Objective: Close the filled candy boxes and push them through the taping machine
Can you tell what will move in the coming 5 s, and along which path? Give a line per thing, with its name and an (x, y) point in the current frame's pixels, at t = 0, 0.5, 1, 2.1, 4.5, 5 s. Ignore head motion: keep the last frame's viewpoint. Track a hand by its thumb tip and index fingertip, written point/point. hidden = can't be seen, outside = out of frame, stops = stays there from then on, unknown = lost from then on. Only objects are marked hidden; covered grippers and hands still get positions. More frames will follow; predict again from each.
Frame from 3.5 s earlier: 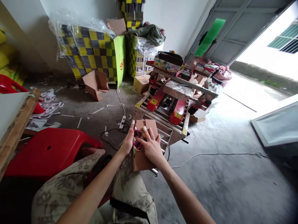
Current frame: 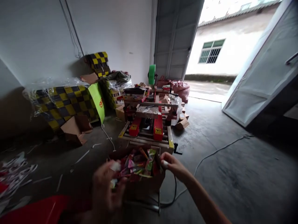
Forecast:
cardboard candy box: (136, 171) (136, 171) (135, 167) (140, 181) hidden hidden
left hand: (124, 175)/(120, 160) (130, 177)/(134, 160) (132, 167)/(135, 157) unknown
right hand: (161, 161)/(162, 161) (146, 173)/(146, 172) (146, 172)/(147, 170) (141, 172)/(137, 159) unknown

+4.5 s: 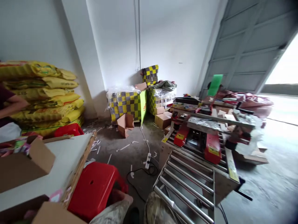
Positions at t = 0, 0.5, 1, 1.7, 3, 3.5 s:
cardboard candy box: hidden hidden (194, 181) (193, 173) (192, 185) (194, 181)

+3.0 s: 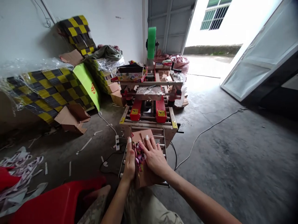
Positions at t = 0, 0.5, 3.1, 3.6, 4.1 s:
cardboard candy box: hidden hidden hidden (122, 191) (146, 163)
right hand: (147, 154)/(140, 142) (150, 151)/(146, 138) outside unknown

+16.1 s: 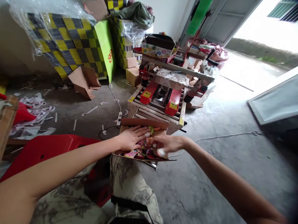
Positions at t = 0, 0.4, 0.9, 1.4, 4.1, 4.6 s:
cardboard candy box: (143, 141) (143, 138) (148, 145) (148, 147) hidden hidden
left hand: (143, 149)/(151, 136) (143, 137)/(151, 129) (149, 148)/(146, 133) (148, 124)/(150, 119) unknown
right hand: (155, 157)/(151, 147) (156, 146)/(157, 140) (155, 139)/(161, 130) (154, 135)/(158, 125) unknown

